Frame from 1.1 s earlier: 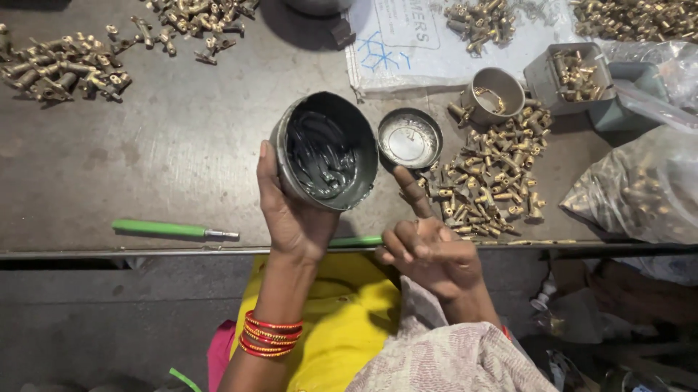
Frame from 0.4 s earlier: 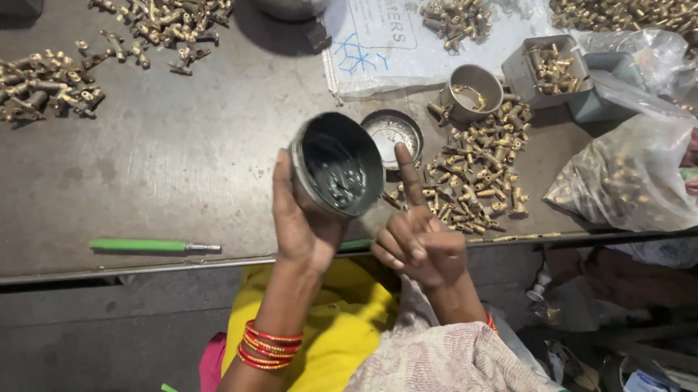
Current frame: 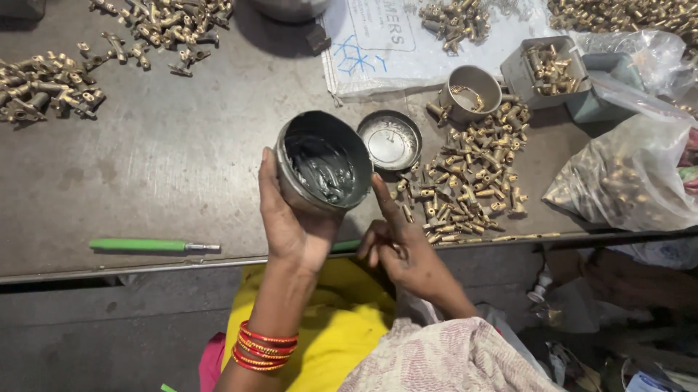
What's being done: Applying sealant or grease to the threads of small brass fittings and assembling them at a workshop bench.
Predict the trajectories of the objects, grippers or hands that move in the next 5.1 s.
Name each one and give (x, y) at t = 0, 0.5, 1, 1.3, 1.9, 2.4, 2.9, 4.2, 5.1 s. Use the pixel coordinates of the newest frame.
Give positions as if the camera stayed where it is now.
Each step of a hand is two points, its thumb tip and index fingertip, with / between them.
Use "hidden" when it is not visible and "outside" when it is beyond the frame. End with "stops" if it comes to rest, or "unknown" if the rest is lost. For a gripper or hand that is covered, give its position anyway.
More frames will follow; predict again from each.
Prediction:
round steel grease tin: (324, 162) (382, 121) (406, 126) (408, 125) (401, 126) stops
pink and green rag: (691, 163) (691, 163) (691, 163) (691, 163) (689, 147) (487, 208) (431, 186) (409, 196) (357, 180)
left hand: (263, 152)/(310, 133) (390, 130)/(348, 80) (418, 159)/(418, 95) (418, 159)/(419, 97) (455, 163)/(448, 99) (485, 176)/(495, 167) (422, 164)/(440, 168) (413, 184)/(412, 168) (332, 160)/(358, 179)
right hand: (383, 249)/(381, 174) (483, 208)/(518, 164) (500, 206)/(532, 177) (530, 198)/(565, 166) outside (517, 210)/(518, 188) (434, 240)/(430, 200) (443, 211)/(453, 155) (362, 242)/(355, 189)

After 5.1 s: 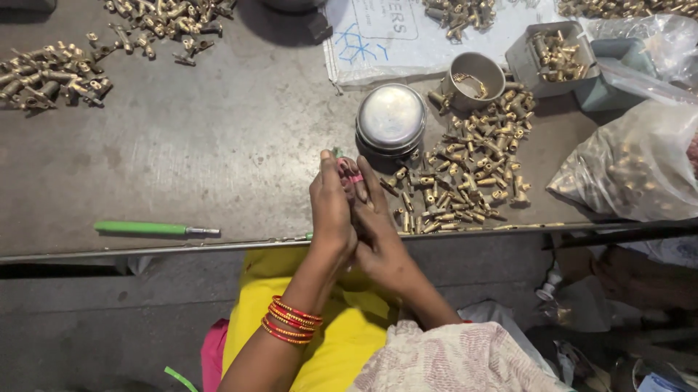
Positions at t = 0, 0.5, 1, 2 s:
pink and green rag: (348, 174) (377, 230) (340, 193) outside
left hand: (322, 154)/(348, 174) (389, 171)/(406, 178) (314, 144)/(340, 129) (286, 186)/(288, 176)
right hand: (350, 235)/(343, 182) (395, 245)/(377, 246) (389, 219)/(383, 169) (695, 157)/(684, 156)

